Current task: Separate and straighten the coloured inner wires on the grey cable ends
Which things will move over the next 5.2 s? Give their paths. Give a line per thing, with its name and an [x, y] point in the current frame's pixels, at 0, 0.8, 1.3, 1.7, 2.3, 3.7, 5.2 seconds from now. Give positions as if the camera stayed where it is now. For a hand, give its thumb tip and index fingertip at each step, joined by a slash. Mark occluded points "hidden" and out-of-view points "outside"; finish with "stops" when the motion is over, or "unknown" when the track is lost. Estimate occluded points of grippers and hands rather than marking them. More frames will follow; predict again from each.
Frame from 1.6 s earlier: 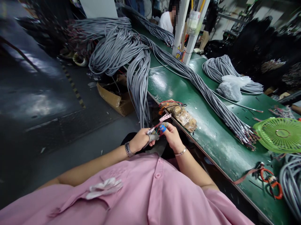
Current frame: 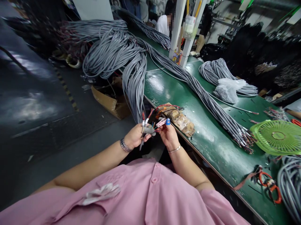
bunch of grey cables with coloured wire ends: [145, 124] [144, 125] [145, 127] [145, 127] [141, 129] [145, 135] [140, 131]
left hand: [154, 130]/[152, 133] [154, 132]/[151, 135] [154, 132]/[153, 136] [154, 132]/[153, 136] [150, 134]/[148, 138] [153, 140]/[151, 144] [150, 136]/[148, 139]
right hand: [167, 119]/[162, 123] [169, 120]/[161, 122] [167, 120]/[162, 123] [167, 120]/[162, 122] [167, 121]/[158, 125] [156, 135]/[156, 135] [154, 134]/[155, 135]

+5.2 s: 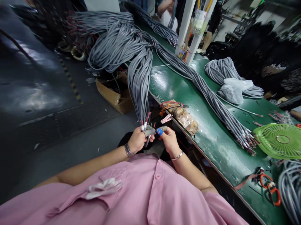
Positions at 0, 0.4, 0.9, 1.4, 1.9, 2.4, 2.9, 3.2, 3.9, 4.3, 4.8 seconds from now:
bunch of grey cables with coloured wire ends: [144, 126] [145, 125] [148, 121] [151, 119] [151, 119] [149, 120] [150, 121] [149, 122] [147, 126] [148, 129] [144, 128]
left hand: [154, 131]/[153, 134] [155, 130]/[154, 134] [157, 129]/[155, 132] [159, 126]/[156, 128] [159, 127]/[156, 129] [158, 127]/[156, 130] [159, 128]/[157, 131] [158, 128]/[155, 131] [157, 132]/[155, 135] [157, 135]/[156, 139] [155, 132]/[154, 136]
right hand: [158, 130]/[159, 131] [159, 130]/[160, 131] [171, 119]/[164, 122] [172, 117]/[166, 118] [174, 117]/[165, 119] [174, 117]/[166, 118] [172, 115]/[166, 119] [175, 117]/[163, 120] [161, 133]/[160, 129] [159, 131]/[160, 132] [157, 129]/[158, 130]

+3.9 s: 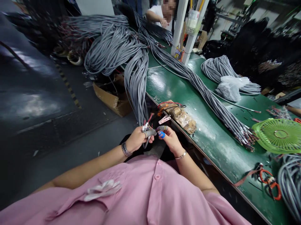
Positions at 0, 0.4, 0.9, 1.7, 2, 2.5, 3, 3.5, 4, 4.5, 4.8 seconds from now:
bunch of grey cables with coloured wire ends: [145, 128] [146, 130] [142, 129] [147, 121] [149, 120] [149, 123] [147, 122] [150, 121] [146, 122] [148, 122] [145, 124]
left hand: [155, 132]/[153, 136] [156, 136]/[154, 140] [153, 133]/[152, 136] [157, 127]/[157, 131] [158, 127]/[157, 131] [158, 130]/[156, 134] [156, 128]/[155, 132] [158, 127]/[158, 131] [157, 128]/[155, 132] [158, 127]/[157, 131] [155, 129]/[155, 132]
right hand: [159, 133]/[158, 130] [157, 132]/[158, 132] [155, 129]/[156, 131] [172, 117]/[163, 119] [170, 117]/[163, 118] [172, 117]/[163, 119] [170, 119]/[165, 121] [170, 116]/[163, 119] stops

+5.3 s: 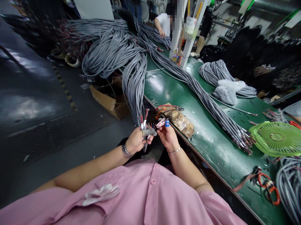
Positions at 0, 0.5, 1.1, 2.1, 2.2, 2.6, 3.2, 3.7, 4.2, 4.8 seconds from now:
bunch of grey cables with coloured wire ends: [143, 125] [143, 125] [142, 129] [143, 130] [142, 130] [144, 131] [140, 128] [143, 126] [144, 126] [140, 127]
left hand: [154, 131]/[153, 134] [153, 131]/[153, 134] [152, 134]/[151, 137] [152, 136]/[151, 139] [152, 135]/[150, 138] [152, 137]/[150, 140] [151, 133]/[150, 135] [154, 130]/[154, 133] [155, 131]/[154, 134] [152, 132]/[151, 134]
right hand: [167, 121]/[163, 124] [167, 121]/[163, 123] [159, 130]/[156, 130] [155, 132]/[156, 134] [156, 132]/[156, 134] [154, 132]/[155, 133] [160, 130]/[157, 132] [169, 120]/[161, 122] [167, 120]/[162, 123] [167, 122]/[162, 123]

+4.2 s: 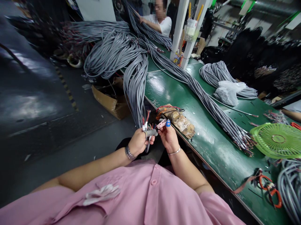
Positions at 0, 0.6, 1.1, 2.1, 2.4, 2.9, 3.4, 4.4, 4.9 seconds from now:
bunch of grey cables with coloured wire ends: [145, 126] [141, 127] [144, 126] [143, 127] [140, 130] stops
left hand: [156, 131]/[154, 134] [152, 132]/[152, 134] [155, 131]/[153, 133] [154, 131]/[152, 132] [151, 133]/[150, 135] [151, 136]/[150, 138] stops
right hand: [168, 121]/[163, 123] [168, 123]/[163, 124] [168, 121]/[163, 124] [169, 122]/[163, 124] [163, 128]/[158, 130] [155, 132]/[155, 133] stops

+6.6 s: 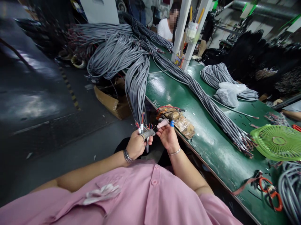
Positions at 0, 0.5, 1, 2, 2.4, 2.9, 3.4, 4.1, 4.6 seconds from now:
bunch of grey cables with coloured wire ends: [141, 129] [144, 127] [144, 127] [128, 137] [135, 145] [131, 144] [131, 139] [130, 137] [133, 137]
left hand: [152, 132]/[151, 134] [155, 131]/[154, 134] [155, 132]/[153, 134] [141, 140]/[143, 136] [147, 152]/[149, 148] [143, 148]/[145, 145] [142, 145]/[144, 141] [142, 142]/[143, 139] [144, 143]/[146, 140]
right hand: [172, 121]/[163, 123] [169, 123]/[163, 125] [170, 121]/[162, 122] [170, 142]/[167, 140] [149, 166]/[145, 163] [149, 183]/[145, 176] unknown

